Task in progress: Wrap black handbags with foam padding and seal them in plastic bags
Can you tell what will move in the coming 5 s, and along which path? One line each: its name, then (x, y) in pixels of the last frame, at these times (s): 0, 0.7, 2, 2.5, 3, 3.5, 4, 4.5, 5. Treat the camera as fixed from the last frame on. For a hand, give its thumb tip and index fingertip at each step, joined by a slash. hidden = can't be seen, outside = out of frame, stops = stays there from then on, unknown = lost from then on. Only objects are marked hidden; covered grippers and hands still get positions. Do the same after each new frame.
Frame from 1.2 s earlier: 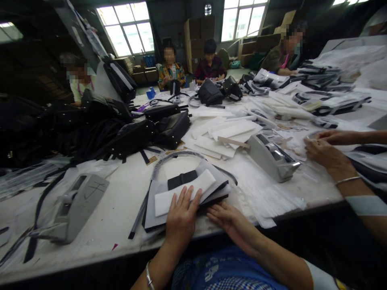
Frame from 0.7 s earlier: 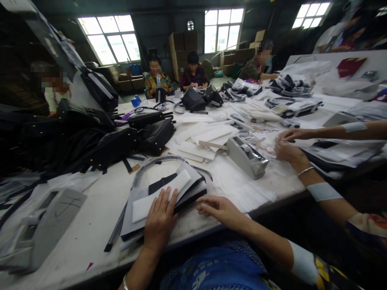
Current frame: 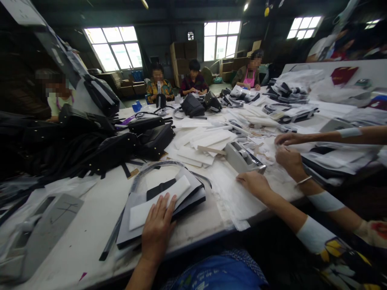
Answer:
black handbag with white foam padding: (160, 201) (154, 202) (151, 187) (153, 191) (154, 197) (166, 202) (167, 207) (167, 205) (164, 208)
translucent wrapping strip: (230, 192) (200, 224) (202, 200) (203, 211) (202, 222) (197, 225) (191, 177) (182, 171) (192, 199)
left hand: (168, 215)/(175, 197) (162, 208)/(161, 189) (153, 203)/(145, 187) (155, 203)/(145, 186) (159, 207)/(158, 187) (174, 211)/(181, 197) (177, 218)/(184, 205) (174, 218)/(182, 205) (174, 218)/(181, 203)
right hand: (238, 179)/(238, 181) (203, 243)/(204, 243) (189, 165)/(193, 163) (194, 198)/(195, 180) (185, 185)/(180, 181) (185, 168)/(183, 168) (175, 170)/(177, 166) (176, 166)/(176, 163) (199, 204)/(184, 204)

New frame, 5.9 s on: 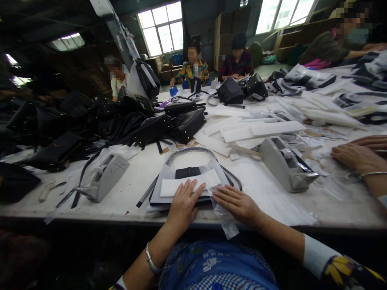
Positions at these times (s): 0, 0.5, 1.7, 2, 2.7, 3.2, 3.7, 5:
translucent wrapping strip: (218, 200) (218, 191) (217, 184) (221, 191) (222, 220) (216, 183) (215, 184) (215, 180)
left hand: (194, 205)/(204, 185) (211, 198)/(214, 186) (211, 196)/(215, 188) (211, 198)/(215, 188) (209, 196)/(215, 187) (209, 196)/(212, 192) (207, 194)/(212, 186) (207, 194)/(213, 186)
right hand: (226, 203)/(214, 198) (222, 219)/(215, 198) (204, 173)/(206, 174) (230, 226)/(218, 203) (231, 246)/(218, 241) (214, 178)/(209, 178) (208, 174)/(209, 172) (327, 160)/(320, 163)

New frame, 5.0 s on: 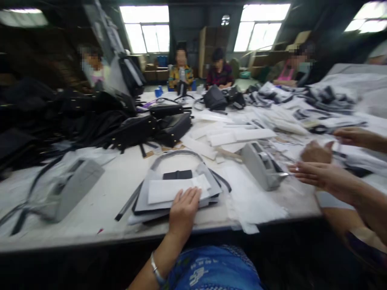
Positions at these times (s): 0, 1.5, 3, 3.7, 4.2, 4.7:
left hand: (197, 200)/(203, 190) (197, 200)/(201, 191) (198, 199)/(202, 191) (199, 201)/(203, 192) (168, 210)/(174, 190) (163, 208)/(169, 193)
right hand: (297, 163)/(292, 166) (202, 186)/(202, 185) (195, 182)/(188, 171) (196, 173)/(190, 170) (202, 196)/(194, 187) (196, 214)/(199, 218)

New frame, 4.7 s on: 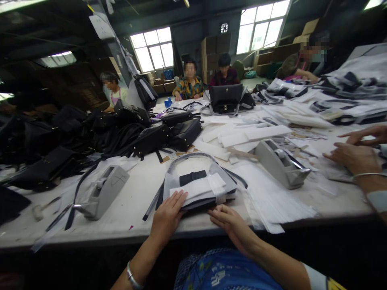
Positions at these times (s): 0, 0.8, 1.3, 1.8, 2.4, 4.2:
black handbag with white foam padding: (198, 188) (194, 179) (189, 172) stops
translucent wrapping strip: (218, 186) (208, 172) (200, 162) (203, 163) stops
pile of white foam pads: (251, 135) (251, 135) (251, 135) (251, 135) (251, 135) (243, 135)
left hand: (182, 208)/(187, 193) (184, 206)/(181, 190) (178, 197)/(174, 180) stops
right hand: (215, 212)/(218, 216) (196, 209)/(190, 200) (263, 181)/(256, 175) (269, 178)/(261, 174) (265, 178)/(263, 179) (234, 156)/(234, 152)

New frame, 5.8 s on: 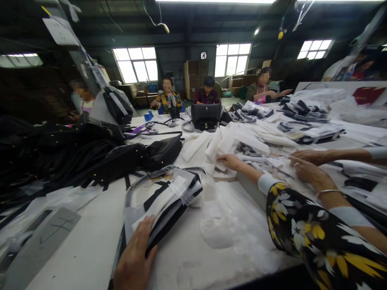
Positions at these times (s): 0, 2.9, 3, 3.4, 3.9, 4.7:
translucent wrapping strip: hidden (220, 195) (219, 201) (211, 232) outside (194, 284)
pile of white foam pads: (221, 145) (223, 158) (224, 159) stops
left hand: (149, 240)/(149, 219) (152, 232)/(158, 210) (152, 233)/(158, 210) (153, 234)/(159, 211) (155, 235)/(160, 211) (151, 234)/(154, 208)

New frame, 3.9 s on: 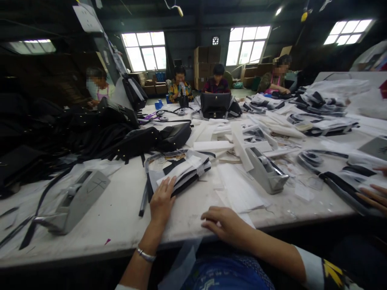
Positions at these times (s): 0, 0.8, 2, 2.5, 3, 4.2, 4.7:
black handbag with white foam padding: (178, 172) (177, 169) (175, 168) (192, 189) (185, 189) (190, 188) (192, 188)
translucent wrapping strip: (197, 164) (195, 163) (188, 156) (212, 182) (207, 181) (209, 180) (210, 181)
translucent wrapping strip: (190, 246) (201, 229) (168, 224) (168, 225) (172, 174) (172, 196) (176, 202)
left hand: (171, 196)/(175, 177) (168, 194)/(170, 175) (161, 191)/(161, 172) (179, 208)/(185, 198) (179, 209)/(187, 198) (180, 210)/(185, 201) (171, 213)/(173, 195)
right hand: (204, 229)/(201, 225) (196, 199)/(196, 200) (176, 215)/(169, 203) (184, 212)/(176, 211) (168, 165)/(171, 165) (178, 204)/(171, 205) (184, 212)/(176, 216)

